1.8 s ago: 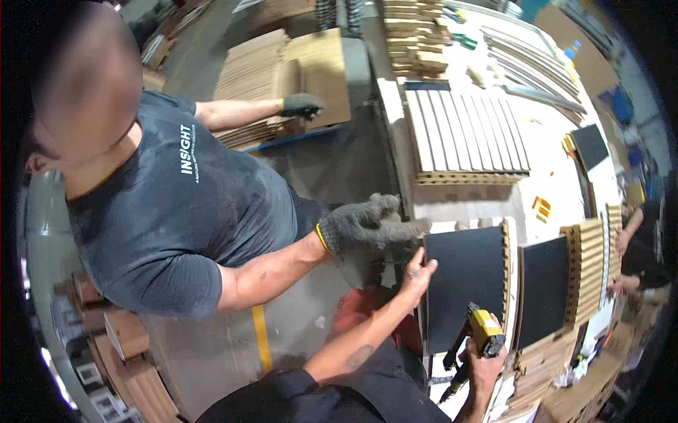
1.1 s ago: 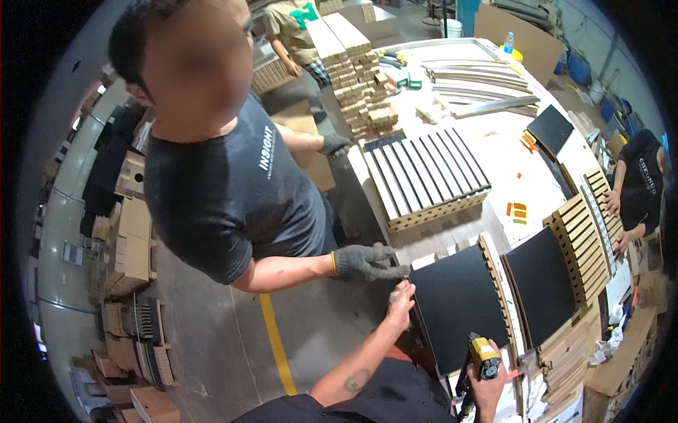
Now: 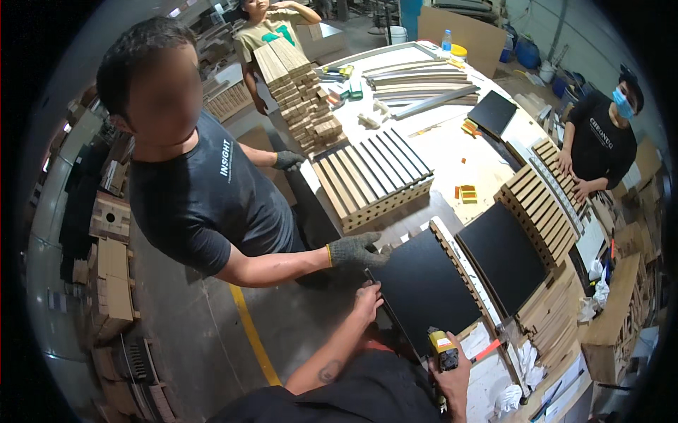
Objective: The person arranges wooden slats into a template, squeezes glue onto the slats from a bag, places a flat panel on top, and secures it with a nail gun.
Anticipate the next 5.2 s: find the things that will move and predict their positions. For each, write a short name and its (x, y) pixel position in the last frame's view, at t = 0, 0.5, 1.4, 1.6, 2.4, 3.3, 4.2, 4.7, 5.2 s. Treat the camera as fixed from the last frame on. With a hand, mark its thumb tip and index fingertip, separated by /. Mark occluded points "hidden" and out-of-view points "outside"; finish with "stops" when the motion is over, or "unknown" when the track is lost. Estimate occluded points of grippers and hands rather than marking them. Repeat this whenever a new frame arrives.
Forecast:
yellow and black nail gun: (443, 351) (440, 358) (447, 364) (449, 365) (445, 362) (440, 365) (448, 360) (440, 340) (479, 317)
left hand: (379, 282)/(377, 281) (367, 293)/(371, 285) (372, 292)/(373, 289) (384, 289)/(377, 286) (387, 281)/(378, 280) (372, 270)/(366, 269) (367, 131)/(353, 117) (416, 199)/(410, 208) (439, 363)/(451, 358)
right hand: (433, 362)/(451, 334) (427, 372)/(446, 343) (438, 379)/(454, 348) (441, 379)/(454, 348) (438, 374)/(445, 342) (433, 378)/(447, 348) (434, 367)/(448, 351) (425, 347)/(456, 333) (461, 334)/(493, 318)

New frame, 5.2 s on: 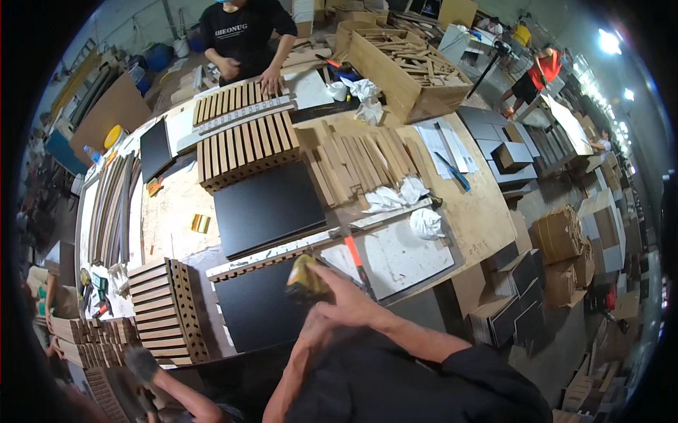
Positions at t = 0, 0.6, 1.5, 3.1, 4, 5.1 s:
yellow and black nail gun: (307, 280) (302, 289) (295, 303) (291, 327) (300, 313) (311, 274)
hammer with black and yellow handle: (432, 202) (439, 195) (399, 159) hidden hidden hidden
left hand: (348, 322)/(349, 304) (343, 303)/(342, 299) (331, 301)/(327, 298) (431, 177)/(415, 149) (333, 301)/(329, 302) (358, 285)/(351, 290)
right hand: (319, 303)/(313, 264) (444, 204)/(450, 201) (424, 114)/(430, 120) unknown

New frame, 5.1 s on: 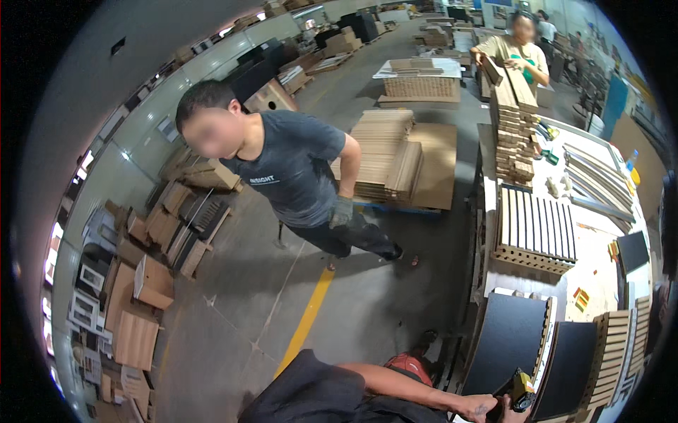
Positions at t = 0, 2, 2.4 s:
yellow and black nail gun: (516, 392) hidden (462, 419)
left hand: (480, 422)/(478, 414) (134, 327)/(134, 331) (312, 291)/(313, 291)
right hand: (502, 396)/(519, 392) (417, 321)/(426, 306) (446, 422)/(461, 415)

